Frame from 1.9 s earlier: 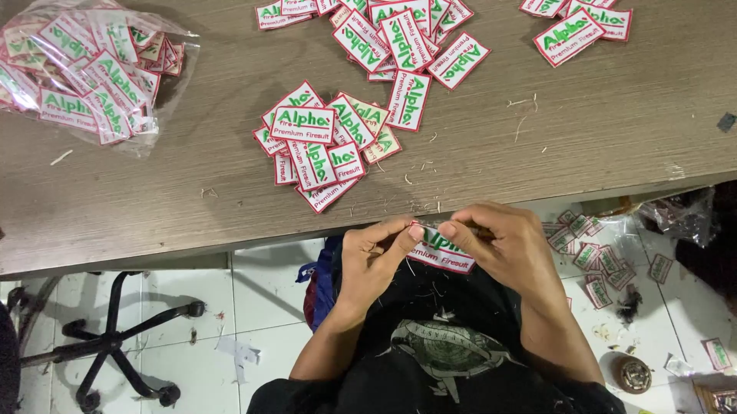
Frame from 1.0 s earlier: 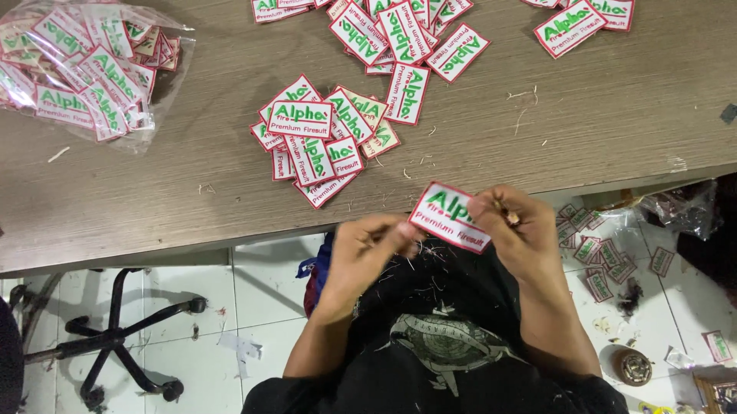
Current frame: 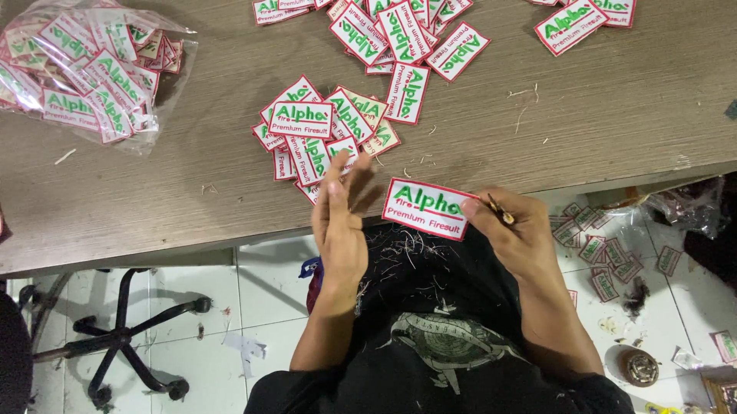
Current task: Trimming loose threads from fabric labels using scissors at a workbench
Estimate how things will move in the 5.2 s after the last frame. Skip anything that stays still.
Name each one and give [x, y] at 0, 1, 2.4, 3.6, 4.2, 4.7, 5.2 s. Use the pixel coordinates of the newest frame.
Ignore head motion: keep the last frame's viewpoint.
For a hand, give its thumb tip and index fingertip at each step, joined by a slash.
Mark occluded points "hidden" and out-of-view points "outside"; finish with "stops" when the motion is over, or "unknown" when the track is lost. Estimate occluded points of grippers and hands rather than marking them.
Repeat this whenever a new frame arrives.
yellow-handled thread snips: [500, 210] [473, 206] [498, 206] [484, 238] [458, 237] [466, 202] [463, 99]
red-bordered Alpha fabric label: [427, 208] [403, 220] [424, 214] [405, 233] [390, 220] [415, 214] [402, 29]
left hand: [334, 182]/[344, 150] [421, 217]/[406, 211] [419, 265]/[389, 168] [421, 262]/[393, 203] [417, 251]/[381, 190] [432, 247]/[405, 183] [396, 194]/[395, 168]
right hand: [467, 203]/[466, 212] [466, 207]/[478, 221] [467, 200]/[468, 222] [451, 247]/[454, 254] [452, 245]/[462, 230] [449, 202]/[450, 204] [437, 104]/[432, 113]

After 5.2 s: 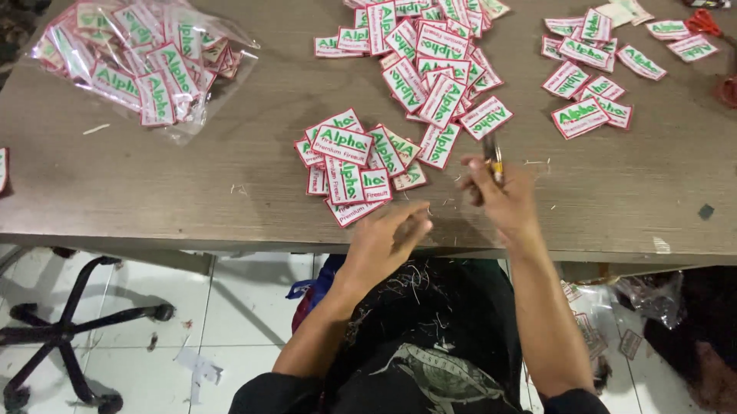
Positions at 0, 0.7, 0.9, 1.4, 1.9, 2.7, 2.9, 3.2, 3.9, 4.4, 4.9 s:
yellow-handled thread snips: [495, 161] [410, 182] [398, 179] [453, 206] [470, 256] [451, 255] [453, 257] [470, 255] [488, 238] [466, 240] [462, 235]
red-bordered Alpha fabric label: [386, 151] [386, 151] [380, 172] [408, 197] [424, 238] [424, 265] [423, 268] [430, 272] [447, 247] [437, 226] [438, 231]
left hand: [428, 229]/[430, 207] [376, 217]/[377, 202] [344, 207]/[339, 188] [376, 219]/[357, 183] [352, 199]/[340, 176] [413, 244]/[415, 262] [415, 246]/[415, 261] [422, 249]/[426, 264] [430, 264]/[432, 272] [422, 244]/[424, 227] [439, 254]/[434, 233]
right hand: [473, 160]/[465, 167] [384, 187]/[404, 176] [380, 191]/[398, 181] [430, 207]/[427, 211] [443, 248]/[445, 251] [437, 257]/[453, 248] [440, 258]/[450, 253] [436, 274]/[449, 239] [454, 225]/[459, 241] [462, 243]/[477, 229] [457, 238]/[464, 224]

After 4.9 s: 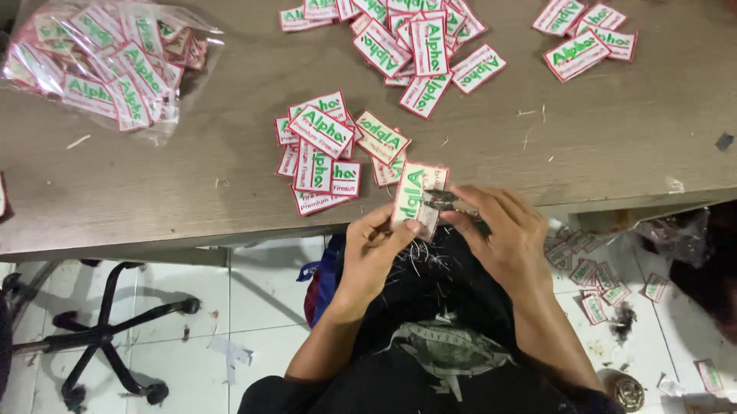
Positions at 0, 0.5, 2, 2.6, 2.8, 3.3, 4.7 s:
yellow-handled thread snips: [447, 201] [445, 208] [486, 196] [468, 215] [463, 213] [470, 204] [489, 219]
red-bordered Alpha fabric label: [419, 200] [417, 203] [443, 196] [384, 197] [388, 201] [397, 201] [417, 202]
left hand: [426, 223]/[421, 201] [420, 215]/[418, 204] [377, 199]/[391, 188] [401, 210]/[379, 182] [410, 217]/[388, 185] [412, 221]/[400, 191] [434, 226]/[424, 213]
right hand: [442, 204]/[447, 189] [440, 212]/[445, 198] [462, 186]/[470, 207] [456, 225]/[473, 209] [455, 220]/[468, 207] [472, 215]/[478, 211] [462, 210]/[470, 215]

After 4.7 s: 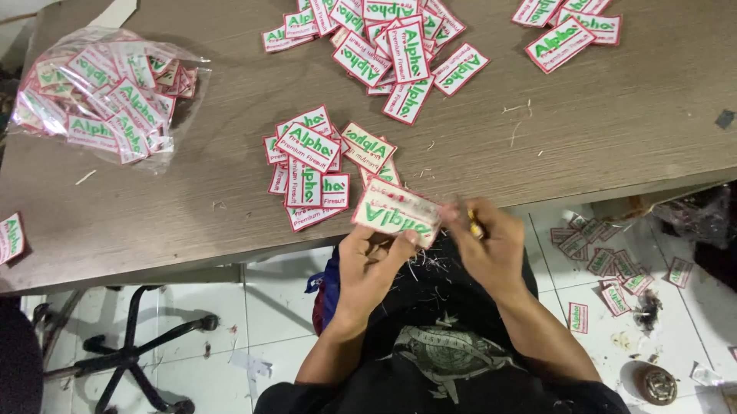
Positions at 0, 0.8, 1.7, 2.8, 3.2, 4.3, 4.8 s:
yellow-handled thread snips: [472, 223] hidden hidden [480, 236] [483, 239] hidden hidden
red-bordered Alpha fabric label: [397, 213] [409, 224] [435, 244] [434, 200] [411, 218] [412, 233] [415, 236]
left hand: [415, 235]/[405, 222] [418, 243]/[411, 232] [417, 234]/[415, 229] [418, 236]/[424, 205] [404, 215]/[413, 219] [417, 223]/[406, 211] [416, 222]/[408, 211]
right hand: [445, 215]/[454, 220] [472, 214]/[474, 233] [449, 219]/[442, 235] [447, 226]/[461, 215] [454, 225]/[457, 225] [444, 227]/[437, 239] [442, 223]/[444, 247]

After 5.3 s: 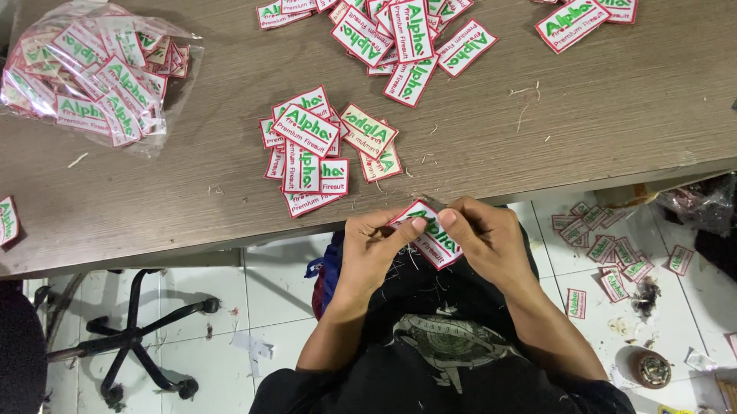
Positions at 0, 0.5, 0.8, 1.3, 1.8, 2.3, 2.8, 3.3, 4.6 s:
yellow-handled thread snips: hidden [448, 200] [486, 212] [494, 200] [530, 182] [489, 222] [471, 208] [477, 206] [482, 189]
red-bordered Alpha fabric label: [428, 235] [429, 231] [431, 193] [441, 193] [421, 201] [425, 229] [416, 225] [416, 223] [421, 206]
left hand: [428, 218]/[422, 208] [435, 218]/[427, 207] [419, 211]/[416, 198] [357, 194]/[394, 179] [396, 199]/[396, 190] [426, 227]/[424, 212] [419, 215]/[412, 207] [418, 213]/[412, 204] [409, 215]/[404, 205]
right hand: [444, 208]/[444, 232] [449, 205]/[444, 222] [447, 198]/[450, 207] [452, 198]/[465, 214] [507, 177]/[486, 187] [452, 215]/[456, 214] [474, 214]/[471, 225] [475, 212]/[473, 217] [455, 190]/[459, 192]

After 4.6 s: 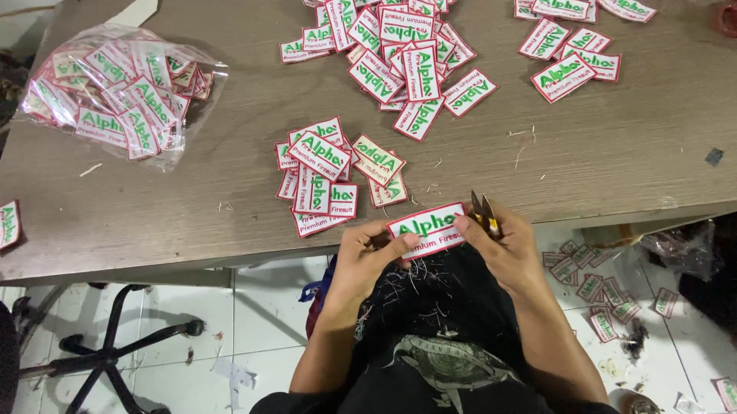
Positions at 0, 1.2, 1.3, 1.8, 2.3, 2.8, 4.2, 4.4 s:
yellow-handled thread snips: [486, 219] [493, 197] [493, 198] [479, 211] [470, 229] [459, 234] [460, 228] [468, 232]
red-bordered Alpha fabric label: [428, 231] [415, 140] stops
red-bordered Alpha fabric label: [377, 160] [376, 162] [376, 173] [396, 203] [424, 225] [411, 232] [394, 229] [397, 248]
left hand: [417, 239]/[412, 230] [390, 195]/[382, 179] [386, 201]/[376, 179] [359, 203]/[360, 199] [321, 179]/[327, 185] [389, 203]/[391, 204] [389, 219]/[385, 215] [393, 229]/[398, 233]
right hand: [461, 218]/[464, 220] [478, 177]/[460, 213] [477, 178]/[459, 211] [445, 204]/[438, 189] [425, 220]/[426, 234] [413, 228]/[422, 249] [445, 228]/[432, 230] [475, 220]/[455, 233]

